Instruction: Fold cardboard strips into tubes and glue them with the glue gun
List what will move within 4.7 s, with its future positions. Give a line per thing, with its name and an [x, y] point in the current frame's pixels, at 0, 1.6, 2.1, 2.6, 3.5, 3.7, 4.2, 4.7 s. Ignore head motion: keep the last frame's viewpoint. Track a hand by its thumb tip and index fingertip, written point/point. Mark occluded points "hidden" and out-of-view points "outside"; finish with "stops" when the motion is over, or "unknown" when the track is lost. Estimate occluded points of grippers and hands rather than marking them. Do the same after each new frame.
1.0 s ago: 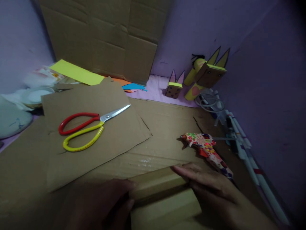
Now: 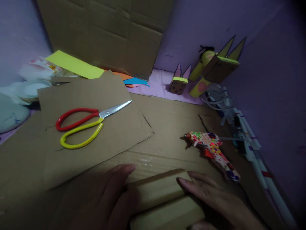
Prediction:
folded cardboard double tube: [165, 201] hidden [152, 210] [136, 205] [171, 203] [162, 205] outside outside
right hand: [192, 224]/[182, 181] outside outside/[197, 205] outside/[143, 176] [153, 207]/[173, 176] [151, 209]/[166, 178] outside/[160, 196] [147, 223]/[143, 201]

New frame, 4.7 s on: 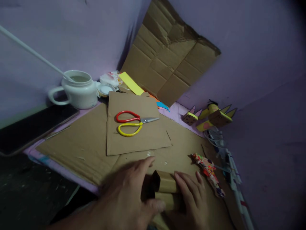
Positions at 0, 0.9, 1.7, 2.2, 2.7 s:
folded cardboard double tube: [167, 192] [166, 176] [165, 177] [170, 175] [167, 176]
left hand: [154, 201]/[156, 161] [160, 168]/[166, 161] [158, 163]/[164, 160] [157, 164]/[165, 161] [159, 167]/[166, 162]
right hand: [166, 198]/[174, 176] [174, 192]/[170, 185] [171, 193]/[170, 186] unknown

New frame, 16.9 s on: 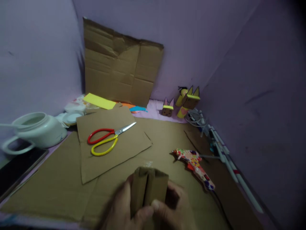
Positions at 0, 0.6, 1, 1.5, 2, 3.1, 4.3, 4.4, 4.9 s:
folded cardboard double tube: [149, 193] [147, 182] [159, 220] [148, 183] [149, 178] [149, 181] stops
left hand: [147, 196]/[138, 174] [156, 181]/[149, 160] [121, 195]/[128, 184] [128, 169]/[132, 168] [134, 168]/[130, 171] [145, 174]/[151, 164] [150, 170]/[150, 171] stops
right hand: [153, 204]/[148, 187] [151, 173]/[147, 171] [165, 210]/[149, 186] [145, 175]/[134, 160] [161, 191]/[160, 178] [147, 207]/[149, 186] [148, 207]/[148, 186] [149, 204]/[148, 185] [148, 199]/[148, 184]

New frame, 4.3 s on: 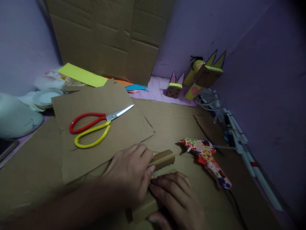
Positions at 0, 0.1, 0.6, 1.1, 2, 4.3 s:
folded cardboard double tube: [152, 183] [152, 184] [152, 182] [149, 187] [150, 175] [150, 227]
left hand: [151, 167]/[150, 168] [151, 167]/[150, 168] [152, 167]/[150, 169] [119, 155]/[132, 149] [132, 194]/[133, 161] outside/[149, 191]
right hand: [149, 219]/[149, 189] [149, 218]/[149, 188] [149, 208]/[148, 189] [154, 212]/[156, 174] [153, 188]/[155, 152] unknown

